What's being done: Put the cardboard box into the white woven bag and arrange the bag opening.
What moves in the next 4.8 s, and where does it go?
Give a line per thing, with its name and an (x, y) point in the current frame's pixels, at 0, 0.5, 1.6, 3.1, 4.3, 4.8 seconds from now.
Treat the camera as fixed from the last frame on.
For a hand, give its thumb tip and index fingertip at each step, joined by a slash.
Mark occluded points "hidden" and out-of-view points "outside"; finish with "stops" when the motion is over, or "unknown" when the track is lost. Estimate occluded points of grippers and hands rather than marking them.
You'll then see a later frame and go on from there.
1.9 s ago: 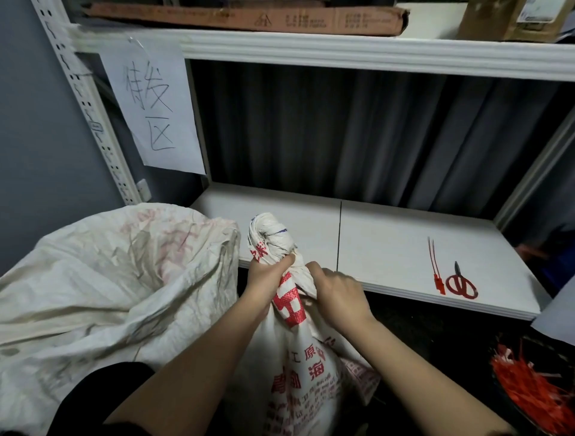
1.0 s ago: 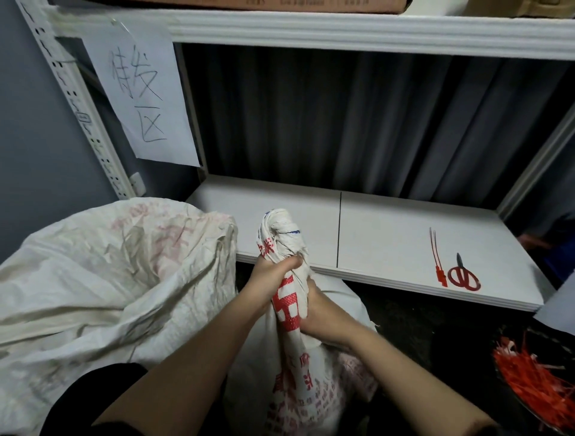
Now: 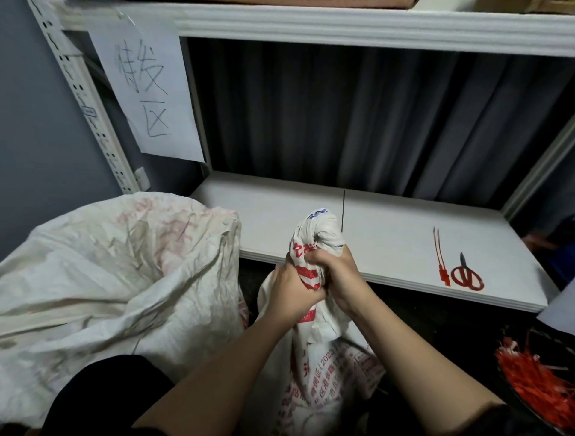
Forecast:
white woven bag with red lettering: (314, 342) (323, 323) (319, 329) (311, 333) (309, 334) (315, 345)
left hand: (327, 284)/(304, 258) (334, 250)/(339, 250) (320, 280)/(305, 266) (326, 312)/(298, 273) (315, 304)/(302, 274) (319, 312)/(298, 275)
right hand: (305, 260)/(303, 240) (327, 226)/(337, 206) (301, 265)/(311, 207) (314, 273)/(323, 256) (304, 283)/(345, 257) (334, 304)/(376, 283)

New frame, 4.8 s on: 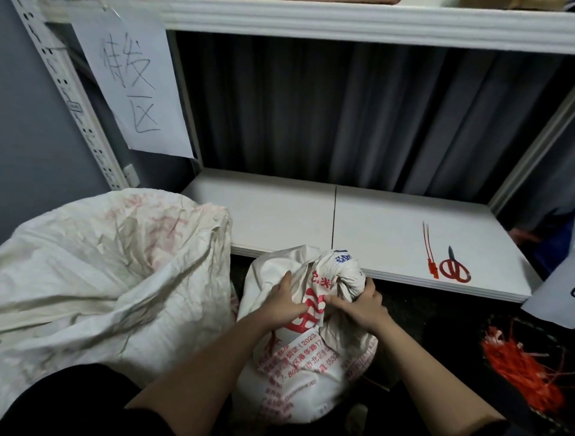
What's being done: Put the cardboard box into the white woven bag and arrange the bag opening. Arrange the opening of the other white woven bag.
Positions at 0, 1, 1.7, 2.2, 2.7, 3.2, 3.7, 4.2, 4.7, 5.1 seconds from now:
white woven bag with red lettering: (305, 337) (307, 336) (100, 398) stops
large white woven bag with green mark: (121, 286) (121, 286) (121, 286) (132, 303) (135, 306) (140, 304) (142, 305) (152, 299) (142, 305) (146, 300)
left hand: (309, 305)/(289, 269) (287, 296)/(284, 275) (220, 247)/(229, 242) (157, 266)/(150, 269) (105, 243)/(102, 261) (133, 242)/(122, 204) (180, 259)/(179, 246) (120, 217)/(130, 212) (189, 253)/(159, 211) (148, 210)/(162, 209)
right hand: (324, 297)/(366, 276) (367, 323)/(363, 302) (281, 223)/(272, 224) (204, 274)/(202, 270) (145, 287)/(190, 254) (183, 227)/(186, 234) (130, 200)/(136, 205) (206, 233)/(199, 264) (175, 190)/(184, 172) (183, 188)/(172, 153)

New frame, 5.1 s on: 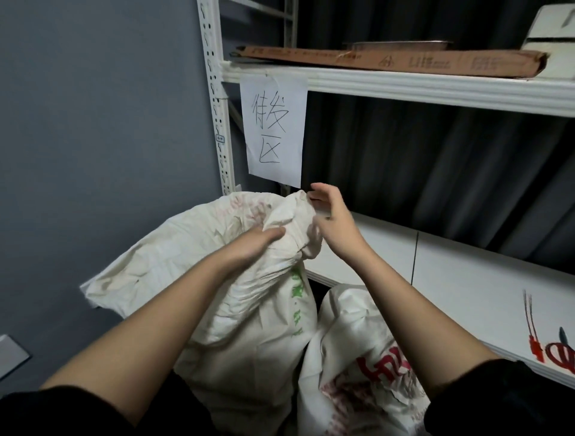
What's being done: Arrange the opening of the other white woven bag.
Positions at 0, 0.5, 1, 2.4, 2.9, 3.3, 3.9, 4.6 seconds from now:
large white woven bag with green mark: (238, 301) (235, 293) (241, 293) (248, 293) (249, 285) (246, 280) (253, 275) (246, 281)
left hand: (284, 230)/(291, 230) (268, 204)/(252, 199) (246, 269)/(245, 227) (223, 257)/(206, 238) (186, 199)/(188, 209) (237, 158)/(234, 164) (224, 212)/(227, 192) (210, 147)/(214, 143)
right hand: (313, 218)/(310, 189) (319, 189)/(320, 201) (337, 170)/(338, 181) (279, 179)/(288, 192) (324, 172)/(333, 185) (264, 156)/(255, 150) (253, 148)/(261, 165) (256, 240)/(269, 239)

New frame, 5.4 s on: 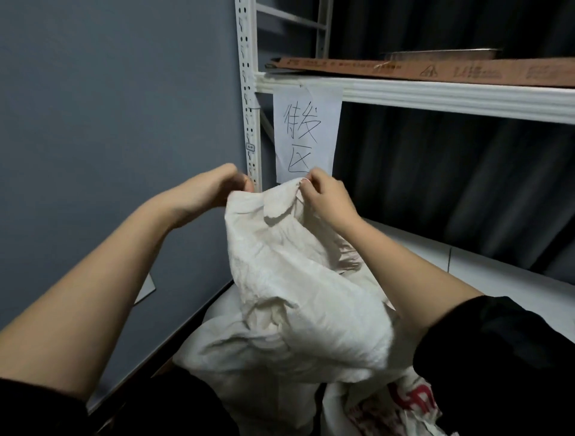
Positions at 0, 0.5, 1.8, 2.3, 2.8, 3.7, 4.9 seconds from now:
large white woven bag with green mark: (287, 310) (290, 315) (283, 318) (302, 304) (297, 302) (291, 269) (265, 267)
left hand: (250, 179)/(254, 204) (262, 180)/(269, 172) (226, 161)/(235, 155) (215, 225)/(208, 221) (224, 165)/(221, 159) (240, 192)/(243, 188) (247, 208)/(252, 197)
right hand: (302, 179)/(307, 192) (283, 195)/(283, 172) (351, 248)/(360, 258) (403, 135)/(405, 129) (216, 240)/(242, 246) (269, 42)/(285, 54) (260, 96)/(278, 68)

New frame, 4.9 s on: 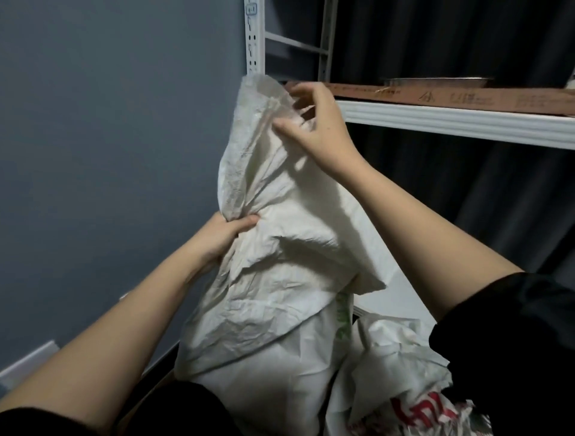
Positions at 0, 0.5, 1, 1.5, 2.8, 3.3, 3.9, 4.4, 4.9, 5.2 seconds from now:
large white woven bag with green mark: (274, 279) (278, 282) (270, 281) (266, 283) (270, 280) (286, 277) (278, 278) (278, 274) (288, 273) (275, 272)
left hand: (257, 222)/(262, 211) (244, 231)/(257, 220) (224, 192)/(235, 194) (220, 190)/(244, 194) (244, 205)/(246, 204) (285, 231)/(280, 207) (252, 221)/(256, 214) (283, 240)/(275, 232) (281, 243)/(288, 226) (261, 235)/(268, 230)
right hand: (275, 120)/(290, 95) (303, 161)/(308, 156) (300, 187)/(293, 189) (300, 204)/(303, 201) (322, 211)/(316, 202) (332, 128)/(340, 136) (320, 187)/(334, 139) (359, 157)/(351, 159) (318, 100)/(319, 84) (319, 149)/(350, 86)

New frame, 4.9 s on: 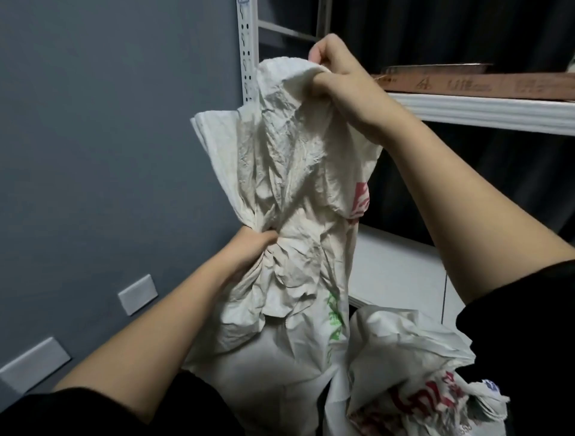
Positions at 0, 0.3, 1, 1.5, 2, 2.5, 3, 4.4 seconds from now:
large white woven bag with green mark: (283, 265) (271, 265) (285, 263) (272, 264) (276, 269) (276, 268) (284, 287) (271, 314)
left hand: (276, 235)/(283, 218) (256, 228)/(263, 223) (302, 235)/(293, 214) (260, 214)/(267, 213) (277, 203)/(291, 209) (273, 204)/(293, 213) (309, 263)/(292, 235) (288, 284)/(288, 275)
right hand: (309, 87)/(310, 70) (311, 139)/(343, 73) (312, 110)/(298, 120) (302, 188)/(302, 177) (281, 194)/(272, 196) (262, 220)/(258, 214) (268, 203)/(261, 203) (289, 247)/(284, 236)

